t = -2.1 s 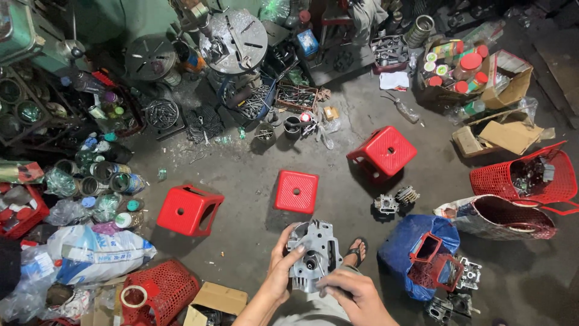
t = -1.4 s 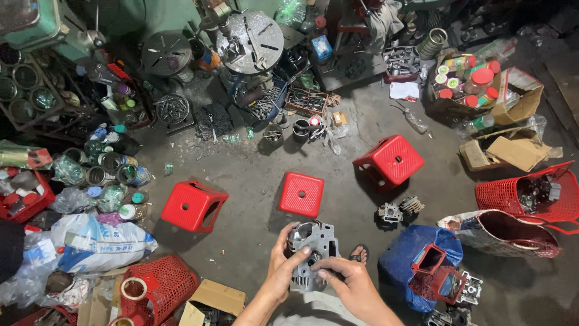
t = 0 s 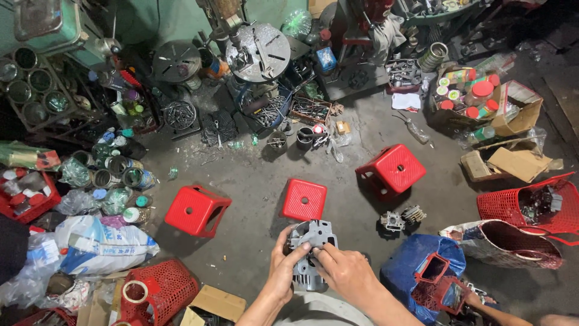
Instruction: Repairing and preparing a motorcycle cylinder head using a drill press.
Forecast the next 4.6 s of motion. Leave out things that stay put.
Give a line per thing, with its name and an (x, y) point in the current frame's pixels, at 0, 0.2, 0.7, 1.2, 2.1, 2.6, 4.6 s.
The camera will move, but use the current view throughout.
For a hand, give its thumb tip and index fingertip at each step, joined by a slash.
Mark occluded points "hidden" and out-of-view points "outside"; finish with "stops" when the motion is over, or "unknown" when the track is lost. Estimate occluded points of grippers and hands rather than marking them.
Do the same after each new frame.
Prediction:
silver motorcycle cylinder head: (310, 254) (311, 254) (312, 255) (310, 254) (303, 243) (229, 234) (246, 278)
small dark metal valve tool: hidden hidden hidden hidden (333, 252) (438, 260) (289, 256)
left hand: (307, 245)/(300, 227) (308, 246)/(300, 227) (309, 247)/(301, 226) (307, 248)/(298, 224) (290, 239)/(304, 229) (210, 237)/(221, 223) (238, 288)/(232, 274)
right hand: (318, 269)/(318, 253) (319, 269)/(319, 253) (322, 273)/(319, 254) (319, 270)/(316, 253) (323, 246)/(325, 242) (425, 253)/(425, 252) (283, 256)/(287, 252)

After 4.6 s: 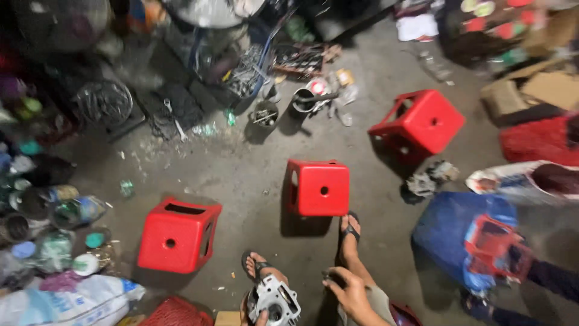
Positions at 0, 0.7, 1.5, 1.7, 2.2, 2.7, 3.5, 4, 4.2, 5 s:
silver motorcycle cylinder head: (274, 303) outside outside outside outside outside outside outside outside outside
small dark metal valve tool: (334, 279) outside outside outside outside outside outside outside outside outside
left hand: (267, 323)/(254, 302) outside outside outside outside outside outside outside outside outside
right hand: (327, 282)/(330, 272) outside outside outside outside outside outside outside outside outside

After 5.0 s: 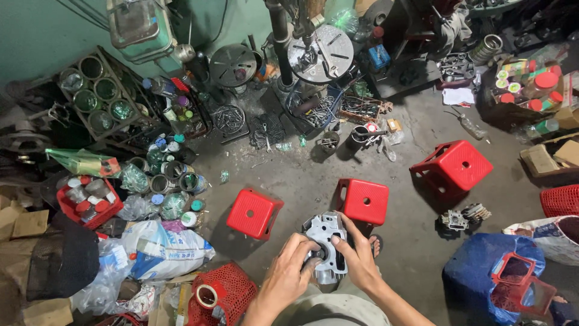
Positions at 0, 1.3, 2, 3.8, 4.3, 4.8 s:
silver motorcycle cylinder head: (326, 247) (296, 229) (272, 143) hidden hidden (260, 130)
small dark metal valve tool: (316, 254) (264, 242) hidden hidden hidden hidden
left hand: (317, 263)/(316, 248) (278, 243)/(270, 227) (226, 187)/(237, 180) unknown
right hand: (334, 240)/(337, 215) (304, 222)/(310, 200) (284, 120)/(267, 131) unknown

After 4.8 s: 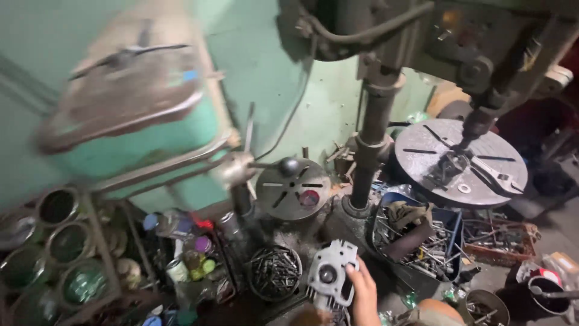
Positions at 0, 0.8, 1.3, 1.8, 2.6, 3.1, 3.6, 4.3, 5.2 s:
silver motorcycle cylinder head: (331, 274) (310, 275) (307, 278) (304, 284) (313, 275) (304, 265) (306, 269) (345, 288) (349, 291)
small dark metal valve tool: hidden hidden hidden (288, 289) (236, 275) (87, 313) hidden hidden hidden
left hand: outside (286, 299)/(288, 281) (292, 292)/(291, 280) (290, 291)/(280, 277) (232, 264)/(239, 258) (93, 323)/(84, 305) (30, 319)/outside outside/(287, 318) outside
right hand: (351, 269)/(348, 254) (315, 267)/(320, 252) (310, 269)/(321, 253) (309, 271)/(320, 255) (323, 263)/(329, 255) (319, 255)/(315, 256) (320, 262)/(320, 252) (363, 286)/(367, 248) (368, 311)/(376, 258)

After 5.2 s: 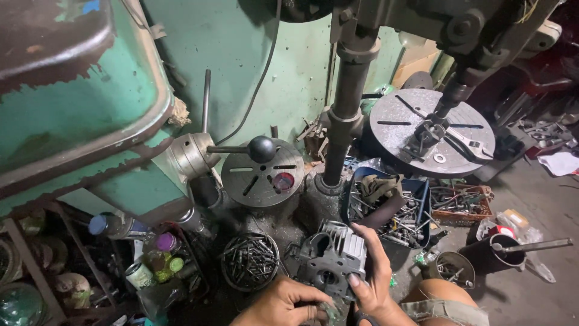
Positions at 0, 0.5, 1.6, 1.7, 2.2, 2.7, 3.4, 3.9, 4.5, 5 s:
silver motorcycle cylinder head: (333, 261) (325, 262) (320, 268) (322, 269) (328, 260) (323, 262) (316, 271) (325, 251) (325, 258) (328, 254)
small green plastic bag: (329, 312) (320, 287) (325, 271) (328, 272) (330, 280) (323, 279) (317, 276) (293, 284) hidden hidden
left hand: (321, 314)/(329, 304) (312, 288)/(315, 282) (312, 264)/(318, 260) (318, 266)/(323, 260) (323, 277)/(324, 269) (314, 274)/(315, 269) (307, 281)/(308, 278) (278, 278)/(286, 271) (306, 251)/(311, 237) (283, 238)/(291, 225)
right hand: (353, 277)/(357, 226) (334, 271)/(341, 226) (331, 250)/(327, 234) (332, 249)/(320, 236) (341, 255)/(336, 226) (332, 255)/(332, 228) (322, 256)/(325, 232) (331, 267)/(327, 220) (353, 240)/(325, 245) (350, 245)/(345, 228)

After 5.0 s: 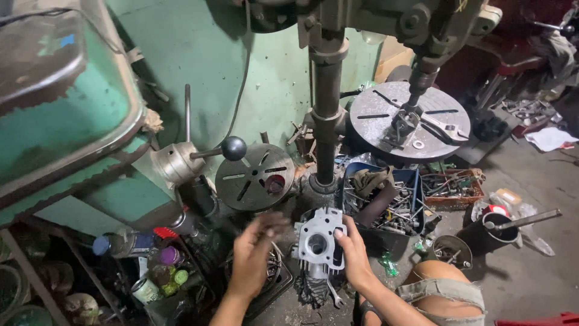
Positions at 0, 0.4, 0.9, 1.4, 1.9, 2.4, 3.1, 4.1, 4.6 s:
silver motorcycle cylinder head: (320, 243) (320, 254) (326, 252) (324, 255) (326, 253) (314, 252) (274, 265) (274, 252) (278, 252)
small dark metal valve tool: hidden hidden hidden hidden (304, 256) (288, 264) (238, 288) (253, 265) (256, 265)
left hand: (274, 231)/(280, 218) (317, 229)/(318, 209) (334, 254)/(314, 197) (327, 250)/(324, 233) (310, 255)/(308, 245) (292, 270)/(287, 256) (247, 293)/(247, 275) (254, 275)/(253, 258) (258, 276)/(258, 260)
right hand: (340, 231)/(335, 217) (332, 237)/(326, 226) (340, 235)/(326, 227) (338, 239)/(330, 229) (337, 242)/(334, 224) (329, 243)/(321, 218) (282, 255)/(279, 233) (283, 238)/(278, 224) (285, 239)/(281, 224)

